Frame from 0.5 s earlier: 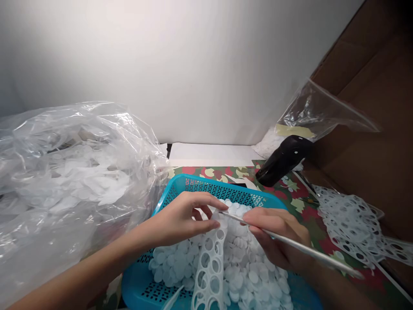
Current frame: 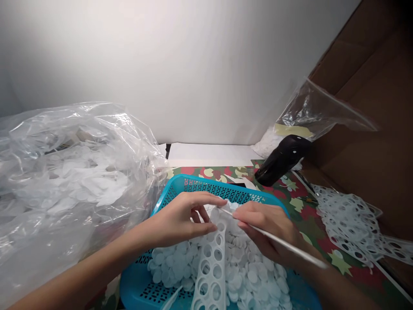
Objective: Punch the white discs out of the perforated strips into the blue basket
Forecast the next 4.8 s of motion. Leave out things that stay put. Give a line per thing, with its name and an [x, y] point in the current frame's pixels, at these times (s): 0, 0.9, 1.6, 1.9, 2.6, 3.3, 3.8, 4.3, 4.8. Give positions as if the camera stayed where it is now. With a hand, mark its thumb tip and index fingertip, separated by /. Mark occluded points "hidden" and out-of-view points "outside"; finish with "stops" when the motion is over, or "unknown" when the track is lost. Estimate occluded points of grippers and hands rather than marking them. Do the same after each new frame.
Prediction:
long white craft knife: [271, 236] [267, 242] [291, 240] [270, 240] [275, 237] [283, 243] [282, 242] [272, 245] [269, 246]
left hand: [217, 230]/[228, 205] [219, 232]/[232, 203] [218, 234]/[230, 202] [219, 236]/[232, 204] [214, 222]/[227, 199] [209, 214]/[225, 197] [210, 216]/[225, 197] [210, 217]/[226, 197] [214, 205]/[223, 194]
right hand: [245, 226]/[235, 223] [242, 232]/[232, 232] [263, 231]/[251, 232] [244, 233]/[235, 233] [246, 231]/[238, 227] [253, 232]/[241, 229] [252, 232]/[241, 228] [243, 232]/[233, 230] [240, 234]/[230, 229]

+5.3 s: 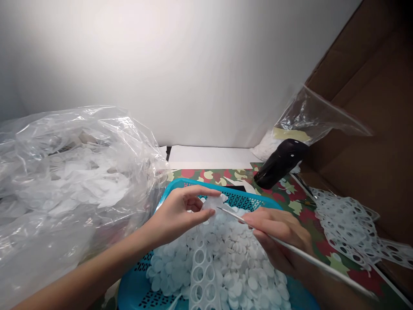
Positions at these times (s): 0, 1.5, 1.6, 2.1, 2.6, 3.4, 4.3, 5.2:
long white craft knife: [289, 246] [296, 243] [293, 243] [307, 246] [301, 233] [308, 240] [275, 251] [288, 248]
left hand: [215, 210]/[221, 197] [210, 225]/[228, 199] [211, 225]/[228, 198] [211, 230]/[231, 198] [207, 239]/[234, 200] [211, 238]/[231, 197] [215, 209]/[225, 200] [215, 207]/[222, 199]
right hand: [259, 231]/[246, 224] [265, 227]/[252, 224] [263, 226]/[250, 223] [268, 229]/[254, 220] [267, 221]/[255, 214] [274, 223]/[260, 218] [247, 235]/[233, 227] [258, 230]/[244, 222]

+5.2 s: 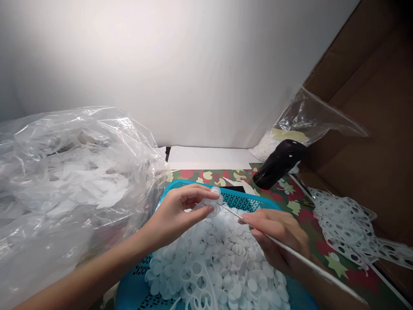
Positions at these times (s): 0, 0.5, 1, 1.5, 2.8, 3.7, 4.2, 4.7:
long white craft knife: [285, 247] [266, 238] [272, 204] [237, 183] hidden hidden hidden hidden
left hand: [213, 207]/[221, 199] [212, 210]/[224, 202] [212, 206]/[207, 207] [210, 206]/[197, 201] [213, 208]/[195, 204] [213, 214]/[208, 208] [210, 215]/[205, 210] [210, 212]/[205, 208]
right hand: [256, 229]/[242, 222] [241, 224]/[233, 219] [255, 196]/[247, 186] [236, 180]/[236, 187] [229, 195]/[230, 201] [220, 213]/[212, 210] [230, 195]/[230, 203] [243, 188]/[247, 196]

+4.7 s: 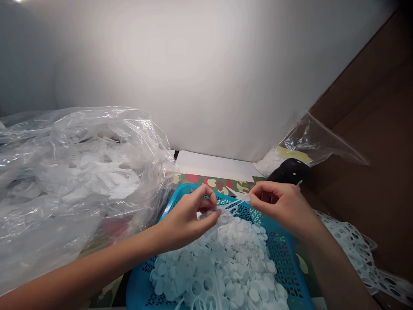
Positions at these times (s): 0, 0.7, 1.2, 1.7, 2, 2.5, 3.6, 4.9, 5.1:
left hand: [219, 214]/[215, 209] [225, 219]/[222, 197] [224, 218]/[223, 197] [225, 215]/[222, 198] [226, 220]/[225, 203] [222, 211]/[219, 200] [229, 227]/[230, 207] [227, 224]/[225, 210] [226, 225]/[226, 208]
right hand: [250, 196]/[253, 204] [237, 217]/[233, 217] [239, 214]/[238, 220] [241, 216]/[242, 220] [239, 213]/[236, 220] [257, 214]/[264, 220] [236, 223]/[235, 231] [231, 228]/[238, 230] [236, 227]/[235, 232]

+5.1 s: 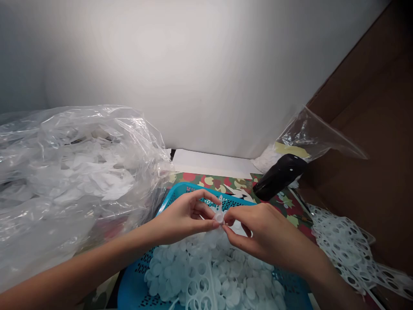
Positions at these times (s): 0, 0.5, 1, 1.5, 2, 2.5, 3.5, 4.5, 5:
white perforated plastic strip: [201, 263] [201, 266] [202, 268] [205, 267] [205, 267] [204, 265] [206, 270] [208, 270] [204, 266]
left hand: [220, 224]/[220, 207] [224, 228]/[225, 203] [226, 240]/[226, 215] [225, 233]/[228, 212] [225, 237]/[230, 217] [223, 237]/[228, 214] [218, 240]/[237, 212] [224, 236]/[239, 212] [217, 227]/[231, 208]
right hand: [230, 226]/[230, 231] [229, 226]/[228, 234] [273, 226]/[282, 234] [230, 227]/[238, 237] [268, 231]/[282, 241] [300, 222]/[328, 248] [233, 238]/[247, 248] [264, 227]/[283, 237] [282, 224]/[309, 238]

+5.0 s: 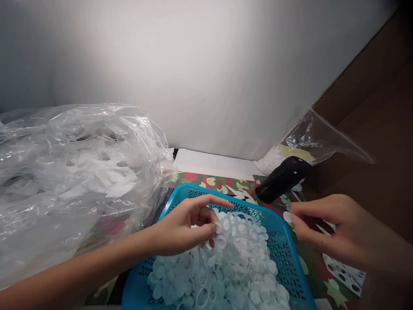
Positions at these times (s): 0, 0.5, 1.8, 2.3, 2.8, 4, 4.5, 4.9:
left hand: [220, 228]/[234, 210] [232, 240]/[234, 207] [226, 241]/[239, 217] [227, 238]/[237, 215] [228, 229]/[232, 201] [223, 237]/[231, 211] [222, 236]/[232, 214] [216, 236]/[231, 213]
right hand: [286, 228]/[315, 243] [234, 239]/[241, 251] [237, 246]/[241, 258] [251, 232]/[264, 247] [279, 222]/[319, 237] [249, 227]/[249, 235] [234, 242]/[237, 252] [257, 227]/[267, 234]

